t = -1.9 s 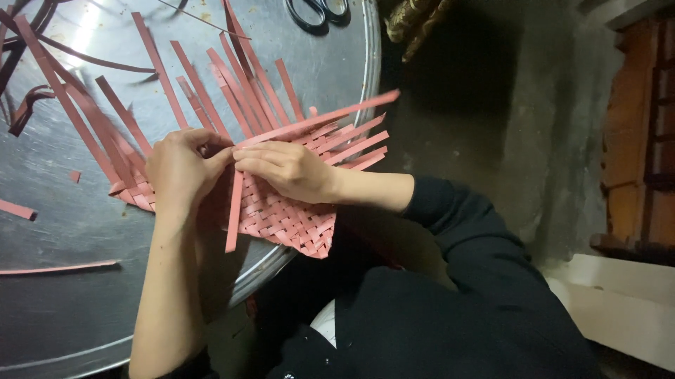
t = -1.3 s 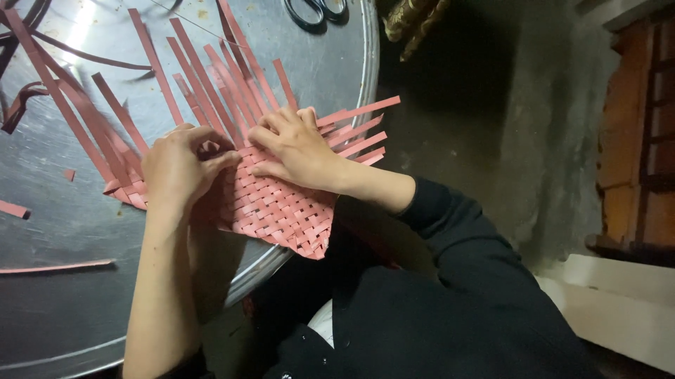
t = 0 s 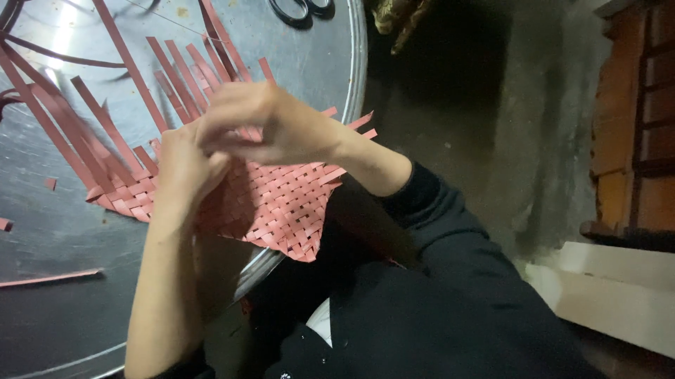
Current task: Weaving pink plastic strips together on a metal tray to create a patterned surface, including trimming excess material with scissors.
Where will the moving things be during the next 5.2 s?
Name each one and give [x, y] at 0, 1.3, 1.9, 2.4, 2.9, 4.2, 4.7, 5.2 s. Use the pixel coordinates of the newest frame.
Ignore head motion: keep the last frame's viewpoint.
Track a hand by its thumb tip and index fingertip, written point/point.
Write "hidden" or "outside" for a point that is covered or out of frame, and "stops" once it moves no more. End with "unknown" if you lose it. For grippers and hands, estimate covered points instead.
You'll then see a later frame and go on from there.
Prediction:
left hand: [227, 145]/[216, 145] [241, 148]/[240, 137] [250, 156]/[241, 140] [250, 155]/[235, 138] [241, 152]/[248, 143] [251, 123]/[224, 148] [245, 130]/[242, 139] [255, 138]/[255, 131]
right hand: [206, 143]/[209, 143] [258, 151]/[250, 154] [262, 152]/[259, 135] [263, 153]/[266, 136] [276, 129]/[279, 132] [226, 53]/[218, 45] [271, 146]/[252, 144] [291, 201]/[275, 199]

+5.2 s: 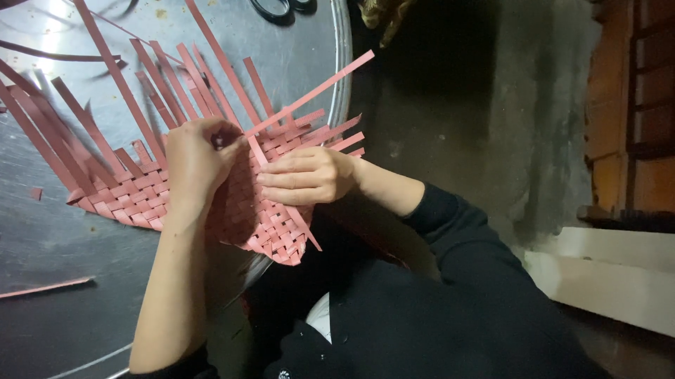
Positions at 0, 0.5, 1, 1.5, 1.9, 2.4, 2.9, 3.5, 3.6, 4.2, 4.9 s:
pink woven strip mat: [236, 189] [235, 190] [236, 191] [242, 192] [250, 193] [242, 192] [244, 189] [245, 187] [245, 188] [247, 189] [243, 195]
left hand: [243, 140]/[242, 133] [245, 143]/[244, 134] [253, 151]/[244, 142] [255, 136]/[260, 134] [259, 131]/[254, 127] [253, 134]/[259, 124] [260, 139]/[265, 124] [268, 134]/[264, 120] [267, 135]/[272, 114] [281, 156]/[284, 114] [275, 156]/[278, 122]
right hand: [277, 201]/[261, 199] [269, 148]/[264, 127] [269, 153]/[271, 125] [281, 145]/[276, 132] [289, 116]/[286, 114] [287, 131]/[263, 132] [293, 129]/[256, 127] [307, 115]/[305, 113] [306, 113]/[303, 112] [313, 140]/[303, 123] [284, 164]/[279, 141]

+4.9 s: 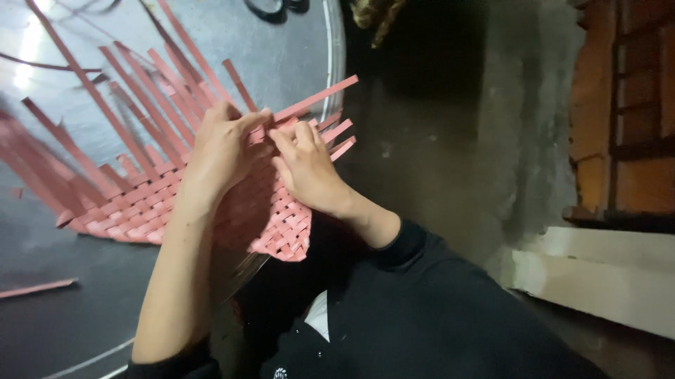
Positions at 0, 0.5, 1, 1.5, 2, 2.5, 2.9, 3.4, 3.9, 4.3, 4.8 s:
pink woven strip mat: [236, 193] [230, 192] [222, 194] [225, 184] [222, 184] [223, 186] [225, 186] [224, 186] [226, 184] [227, 183] [231, 179]
left hand: [268, 154]/[271, 119] [39, 204]/[17, 194] [61, 215]/[35, 215] [77, 222]/[60, 217] [71, 221]/[66, 223] [81, 220]/[59, 207] [66, 214]/[61, 207] [67, 218]/[72, 205] [86, 211]/[82, 205] [74, 220]/[74, 212] [87, 207]/[67, 203]
right hand: [277, 162]/[272, 138] [271, 152]/[264, 127] [170, 180]/[169, 187] [82, 203]/[70, 214] [8, 219]/[57, 218] [60, 219]/[62, 221] [91, 211]/[84, 215] [82, 212]/[74, 203] [87, 199]/[63, 198] [62, 208]/[51, 200] [106, 210]/[105, 214]

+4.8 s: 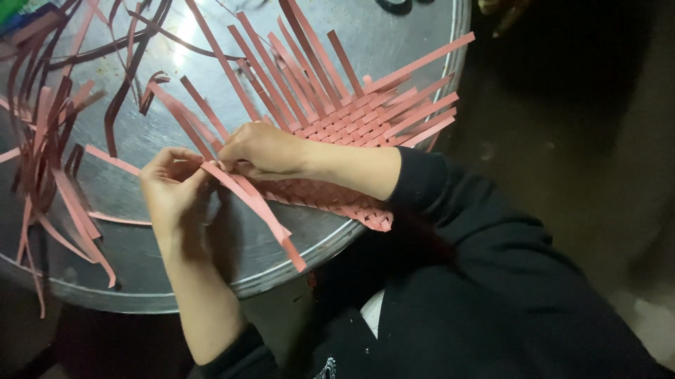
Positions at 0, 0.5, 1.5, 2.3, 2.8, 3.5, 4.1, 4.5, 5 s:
left hand: [220, 162]/[208, 157] [212, 165]/[216, 160] [214, 157]/[210, 157] [209, 163]/[208, 161] [209, 164]/[205, 154] [241, 174]/[233, 163] [212, 162]/[214, 168] [208, 159]/[213, 163] [224, 166]/[225, 160]
right hand: [232, 167]/[231, 171] [245, 176]/[250, 178] [248, 161]/[234, 150] [241, 178]/[224, 158] [239, 179]/[229, 164] [254, 156]/[244, 163] [216, 128]/[209, 129] [216, 146]/[200, 142] [236, 176]/[228, 184]

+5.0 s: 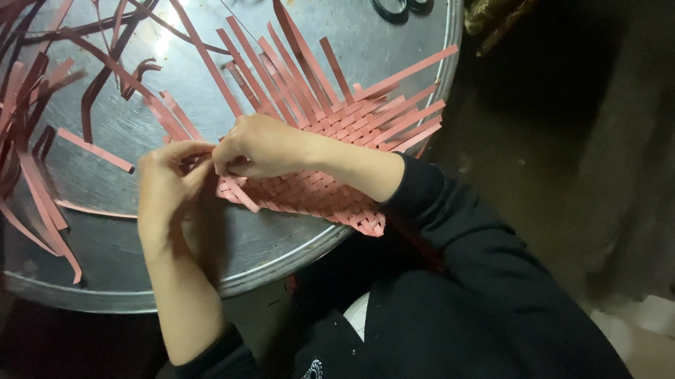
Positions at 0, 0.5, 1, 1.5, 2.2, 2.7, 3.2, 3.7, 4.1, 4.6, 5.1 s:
left hand: [215, 157]/[216, 150] [219, 160]/[214, 153] [226, 164]/[222, 154] [226, 171]/[217, 157] [231, 170]/[218, 156] [248, 154]/[234, 145] [218, 143]/[224, 141] [234, 153]/[239, 147] [248, 167]/[237, 149] [245, 165]/[230, 134] [248, 149]/[242, 146]
right hand: [228, 167]/[219, 174] [245, 146]/[233, 139] [250, 158]/[230, 143] [249, 162]/[239, 142] [244, 144]/[247, 143] [234, 136]/[246, 133] [234, 129]/[229, 133] [254, 149]/[237, 161] [277, 158]/[260, 139] [275, 154]/[265, 147] [241, 109]/[259, 134]

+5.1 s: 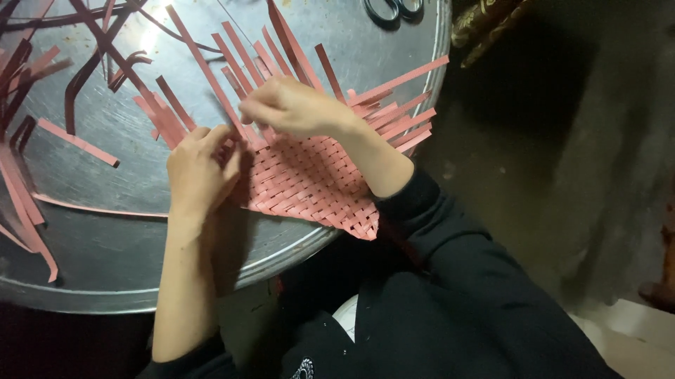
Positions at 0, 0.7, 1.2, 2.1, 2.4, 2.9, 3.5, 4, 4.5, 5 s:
left hand: [243, 147]/[237, 143] [242, 145]/[242, 138] [253, 158]/[247, 141] [272, 150]/[266, 125] [270, 137]/[267, 135] [264, 135]/[257, 135] [263, 133]/[260, 134] [271, 140]/[270, 133] [268, 142]/[269, 138] [276, 148]/[272, 137]
right hand: [239, 106]/[255, 131] [267, 140]/[249, 138] [285, 144]/[268, 138] [286, 155]/[268, 121] [258, 80]/[266, 115] [255, 99]/[244, 98] [251, 103]/[241, 93] [294, 151]/[287, 149] [282, 141]/[274, 143] [303, 146]/[287, 132]

